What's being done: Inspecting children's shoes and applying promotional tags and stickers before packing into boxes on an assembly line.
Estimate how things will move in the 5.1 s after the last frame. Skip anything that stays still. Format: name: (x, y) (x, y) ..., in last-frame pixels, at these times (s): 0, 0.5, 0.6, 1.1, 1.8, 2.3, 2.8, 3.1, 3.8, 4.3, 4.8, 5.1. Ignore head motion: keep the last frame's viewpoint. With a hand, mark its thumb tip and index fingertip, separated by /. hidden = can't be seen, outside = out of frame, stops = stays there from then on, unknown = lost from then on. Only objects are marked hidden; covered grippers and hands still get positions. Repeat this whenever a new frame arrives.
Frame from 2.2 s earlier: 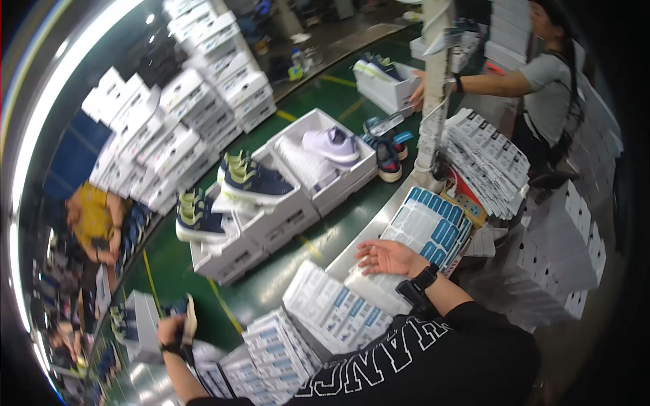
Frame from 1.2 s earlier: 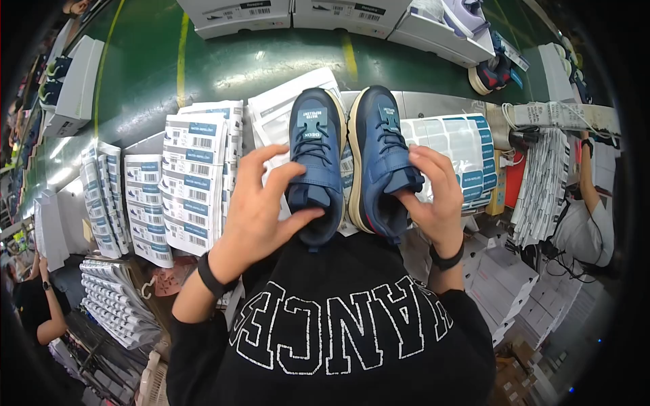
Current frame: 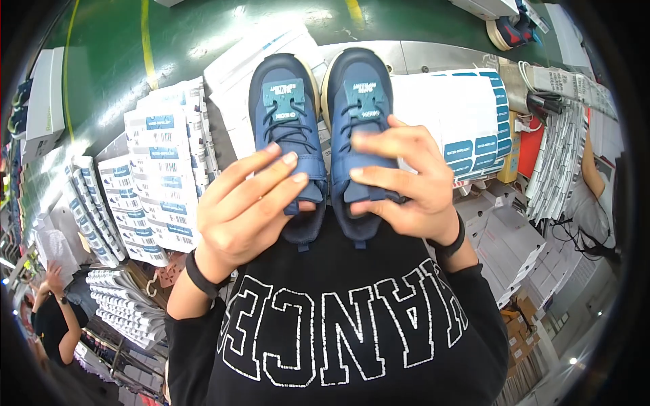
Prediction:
blue children's sneaker: (289, 142) (288, 159) (288, 158) (155, 158) (139, 37) (163, 33) stops
blue children's sneaker: (359, 137) (369, 152) (368, 148) (298, 95) outside outside stops
white barcode label: hidden hidden hidden hidden (178, 237) (178, 237) (196, 235) (193, 237) (171, 261) (191, 314) (548, 104) (512, 102)
teal Geox hang tag: (364, 98) (346, 79) (337, 76) hidden hidden hidden hidden hidden hidden hidden hidden hidden
left hand: (297, 199)/(296, 170) (264, 193)/(259, 107) (254, 195)/(255, 110) (95, 173)/(75, 94) (81, 88)/(79, 70) (155, 214)/(152, 209) (177, 223)/(169, 217) (171, 224)/(169, 220) (155, 253)/(152, 255) (144, 296)/(138, 301) (447, 168)/(470, 138) (463, 147)/(475, 115)
right hand: (359, 198)/(363, 158) (397, 165)/(354, 108) (394, 168)/(348, 109) (389, 66)/outside outside (196, 170)/(178, 141) (203, 157)/(204, 129) (206, 165)/(208, 128) (202, 173)/(207, 136) (244, 243)/(221, 189) (504, 152)/(532, 134) (484, 140)/(521, 112)

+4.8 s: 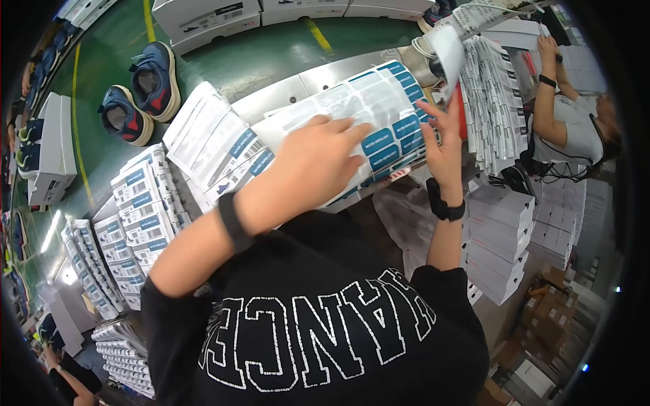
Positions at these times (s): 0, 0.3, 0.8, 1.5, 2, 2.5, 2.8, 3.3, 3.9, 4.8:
blue children's sneaker: (155, 81) (155, 81) (155, 81) (155, 81) (155, 81) (155, 81) (155, 81) (155, 81) (218, 51) (252, 175)
white barcode label: (446, 56) (416, 76) (424, 99) (157, 15) (161, 26) (177, 39) (164, 40) (180, 38) (193, 32) (239, 212)
blue water-repellent sticker: (410, 142) (410, 142) (425, 132) (144, 84) (145, 84) (130, 84) (130, 84) (130, 84) (176, 56) (274, 222)
left hand: (354, 158)/(364, 123) (389, 140)/(389, 106) (387, 149)/(392, 106) (245, 170)/(257, 137) (222, 148)/(236, 135) (225, 147)/(238, 136) (224, 148)/(237, 138) (225, 148)/(239, 138) (175, 132)/(180, 124) (194, 185)/(204, 168)
right hand: (424, 123)/(442, 92) (406, 124)/(427, 80) (415, 131)/(428, 105) (190, 67)/(202, 17) (174, 82)/(180, 21) (180, 35)/(187, 21) (163, 42)/(196, 30) (187, 37)/(225, 13) (191, 81)/(246, 33) (262, 249)/(268, 184)

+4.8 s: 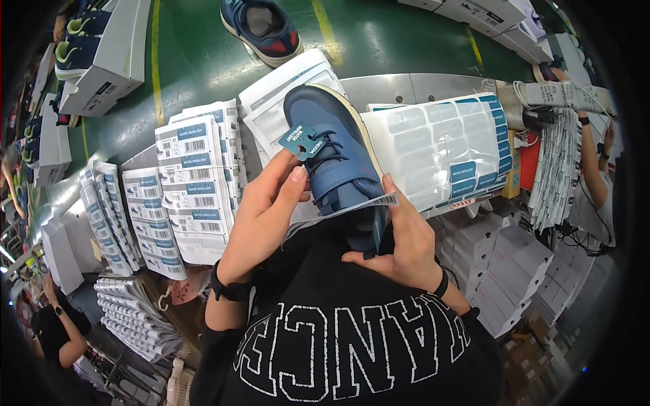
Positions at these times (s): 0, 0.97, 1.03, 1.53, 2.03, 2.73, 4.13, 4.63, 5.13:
blue children's sneaker: (338, 162) (335, 163) (334, 161) (321, 155) (310, 154) (313, 157) (312, 158) (311, 158) (318, 158)
white barcode label: (343, 212) (360, 232) (358, 230) (354, 234) (345, 233) (358, 230) (353, 232) (352, 236) (353, 239)
blue water-repellent sticker: (378, 231) (375, 250) (374, 252) (349, 225) hidden hidden hidden hidden hidden
teal Geox hang tag: (301, 143) (316, 133) (315, 132) (321, 135) (323, 138) (329, 138) (324, 137) (333, 137) (337, 147)
left hand: (301, 169)/(307, 148) (303, 134)/(313, 137) (303, 135)/(313, 136) (311, 145)/(318, 136) (312, 168)/(308, 147) (309, 159)/(311, 145) (319, 162)/(316, 147) (323, 163)/(315, 155) (322, 174)/(317, 166)
right hand: (348, 252)/(384, 192) (392, 263)/(381, 246) (404, 271)/(396, 249) (330, 123)/(322, 111) (316, 137)/(324, 122) (331, 149)/(327, 134) (318, 150)/(322, 136) (324, 138)/(334, 129) (337, 143)/(335, 132)

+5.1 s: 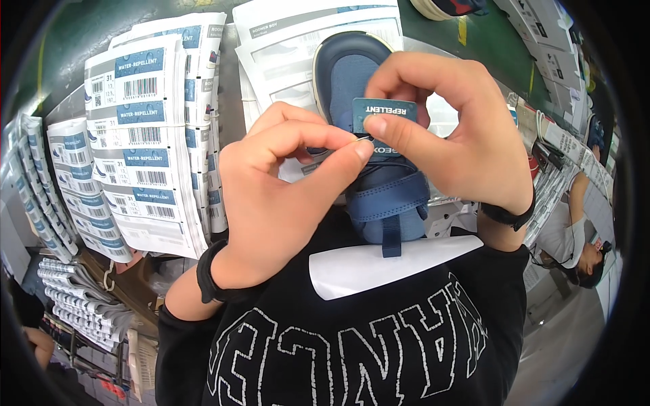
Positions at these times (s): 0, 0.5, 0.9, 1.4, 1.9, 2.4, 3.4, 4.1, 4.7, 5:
teal Geox hang tag: (384, 127) (365, 127) (360, 133) (337, 117) (332, 133) (339, 125) (356, 174) (336, 133) (331, 130) (333, 136)
left hand: (347, 157)/(346, 145) (334, 150)/(336, 146) (333, 156)/(325, 153) (335, 140)/(339, 114) (344, 125)/(329, 147) (348, 124)/(332, 128) (326, 167)/(356, 157) (347, 143)/(341, 118) (342, 150)/(339, 137) (347, 144)/(343, 133)
right hand: (386, 123)/(389, 106) (374, 124)/(358, 100) (410, 131)/(393, 103) (386, 127)/(387, 116) (379, 119)/(387, 116) (377, 127)/(387, 119) (390, 154)/(393, 151) (376, 127)/(381, 119) (376, 135)/(381, 130) (376, 133)/(380, 128)

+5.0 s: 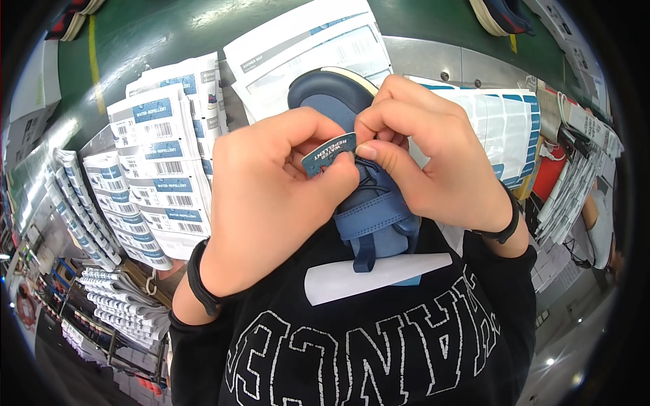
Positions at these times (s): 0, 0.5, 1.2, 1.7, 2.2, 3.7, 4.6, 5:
blue children's sneaker: (364, 173) (360, 171) (362, 174) (355, 174) (357, 177) (356, 178) (359, 185) (357, 184)
teal Geox hang tag: (329, 154) (337, 158) (341, 150) (344, 148) (345, 146) (346, 159) (338, 176) (332, 172)
left hand: (343, 160)/(339, 150) (333, 155)/(329, 139) (321, 154)/(325, 125) (318, 183)/(324, 162) (306, 179)/(319, 158) (326, 187)/(317, 171) (334, 169)/(319, 157) (331, 165)/(316, 153)
right hand: (370, 146)/(371, 142) (371, 158)/(371, 153) (359, 154)/(347, 119) (353, 147)/(360, 130) (351, 145)/(364, 132) (350, 153)/(356, 138) (377, 166)/(372, 146) (382, 155)/(373, 147)

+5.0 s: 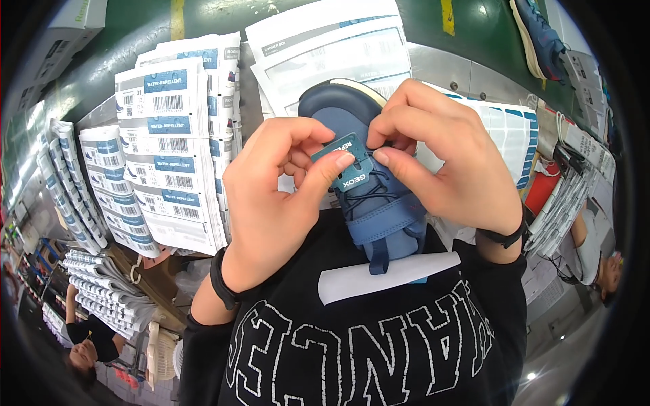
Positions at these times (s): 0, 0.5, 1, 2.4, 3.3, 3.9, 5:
blue children's sneaker: (368, 178) (366, 174) (368, 175) (380, 180) (398, 145) (446, 158) (435, 159)
white barcode label: (384, 278) (385, 280) (386, 280) (387, 266) (400, 211) (428, 240) (449, 241)
blue water-repellent sticker: (416, 281) hidden hidden (410, 269) (402, 248) (436, 271) (445, 261)
teal Geox hang tag: (344, 163) (347, 157) (346, 156) (354, 152) (406, 109) (460, 118) (443, 120)
left hand: (343, 157)/(329, 143) (339, 183)/(349, 156) (340, 184)/(353, 166) (337, 160)/(325, 120) (415, 76)/(389, 78) (460, 82)/(441, 48) unknown
right hand: (394, 151)/(388, 142) (386, 157)/(389, 153) (390, 160)/(393, 156) (466, 229)/(462, 196) (405, 239)/(431, 194) (396, 247)/(460, 218) (530, 24)/(549, 32)

